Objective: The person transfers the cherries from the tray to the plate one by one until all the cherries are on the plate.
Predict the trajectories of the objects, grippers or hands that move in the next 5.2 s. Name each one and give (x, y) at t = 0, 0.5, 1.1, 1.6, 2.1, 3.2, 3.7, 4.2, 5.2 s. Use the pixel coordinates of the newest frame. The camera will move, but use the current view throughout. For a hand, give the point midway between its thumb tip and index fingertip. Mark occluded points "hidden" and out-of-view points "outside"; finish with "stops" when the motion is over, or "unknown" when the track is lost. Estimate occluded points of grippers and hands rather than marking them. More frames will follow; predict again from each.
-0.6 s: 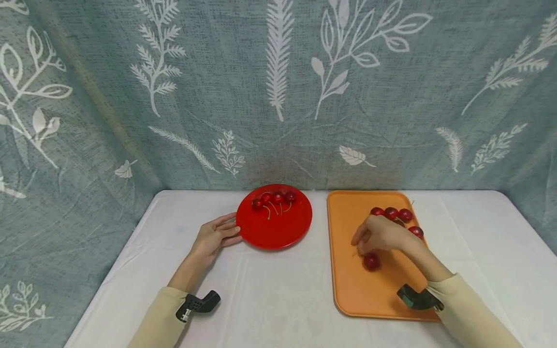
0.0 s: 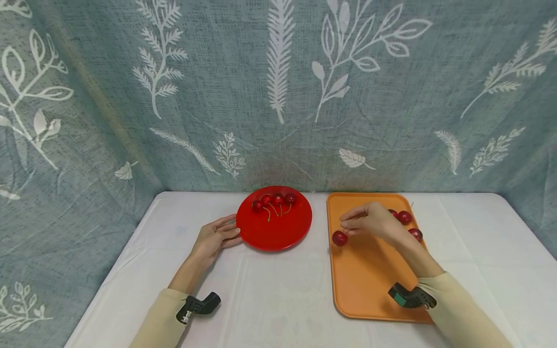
red cherry with stem: (339, 238) (299, 229) (265, 224) (254, 220) stops
right hand: (329, 221) (295, 213) (265, 211) (256, 208) (254, 211) (277, 203) (310, 195) (353, 199) (372, 226)

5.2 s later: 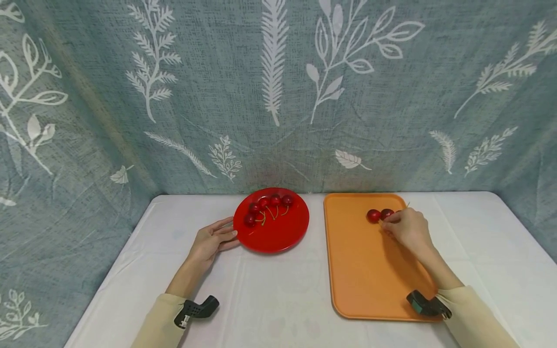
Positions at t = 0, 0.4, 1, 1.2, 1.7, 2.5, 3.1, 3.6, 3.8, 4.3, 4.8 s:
red cherry with stem: (373, 216) (373, 216) (367, 212) (356, 211) (332, 207) (284, 213) (278, 207) (271, 211) stops
right hand: (368, 223) (369, 219) (362, 221) (352, 220) (328, 215) (281, 216) (276, 214) (279, 212) (284, 210) (314, 205) (361, 215)

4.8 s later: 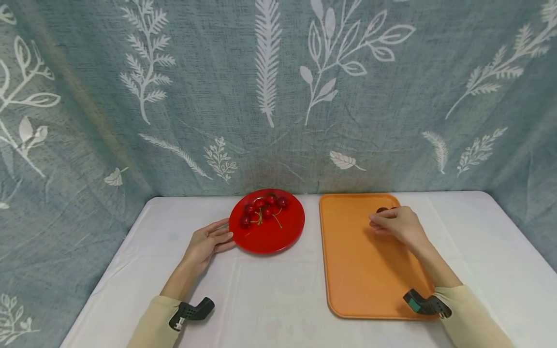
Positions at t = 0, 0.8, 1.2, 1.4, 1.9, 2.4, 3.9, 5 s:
red cherry with stem: (396, 225) (396, 225) (390, 220) (389, 221) (380, 212) (346, 199) (275, 209) (274, 208)
right hand: (356, 215) (378, 239) (376, 234) (377, 233) (372, 221) (340, 211) (267, 218) (281, 210)

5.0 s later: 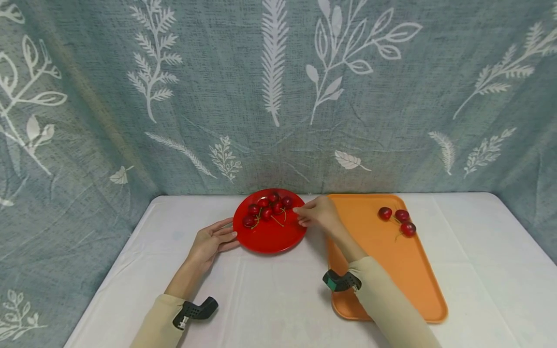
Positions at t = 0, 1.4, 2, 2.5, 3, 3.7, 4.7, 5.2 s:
red cherry with stem: (408, 229) hidden (405, 224) (405, 224) (405, 225) (405, 223) (334, 208) (309, 205)
right hand: (285, 210) (370, 226) (387, 236) (392, 235) (397, 235) (394, 234) (331, 215) (304, 214)

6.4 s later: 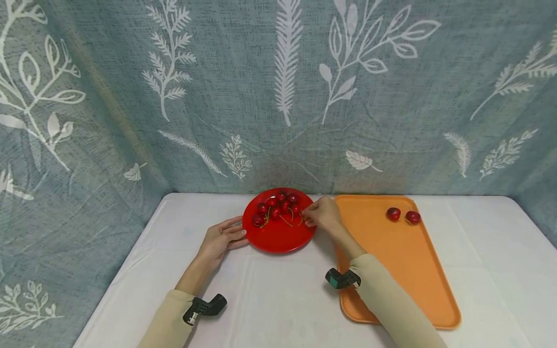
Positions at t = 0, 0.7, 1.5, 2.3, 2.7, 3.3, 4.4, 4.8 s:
red cherry with stem: (393, 214) (393, 214) (393, 214) (394, 212) (390, 208) (366, 195) (308, 202) (303, 204)
right hand: (292, 212) (313, 210) (383, 209) (387, 217) (385, 212) (361, 204) (302, 208) (298, 208)

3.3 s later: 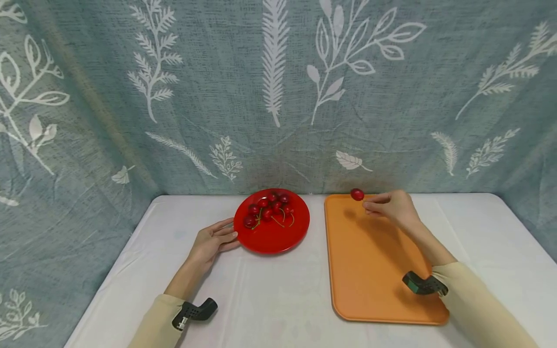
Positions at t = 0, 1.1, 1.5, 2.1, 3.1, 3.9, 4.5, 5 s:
red cherry with stem: (357, 194) (299, 202) (295, 205) stops
right hand: (352, 203) (293, 208) (290, 208) (313, 206) (364, 199) (382, 202) (395, 210) (393, 222)

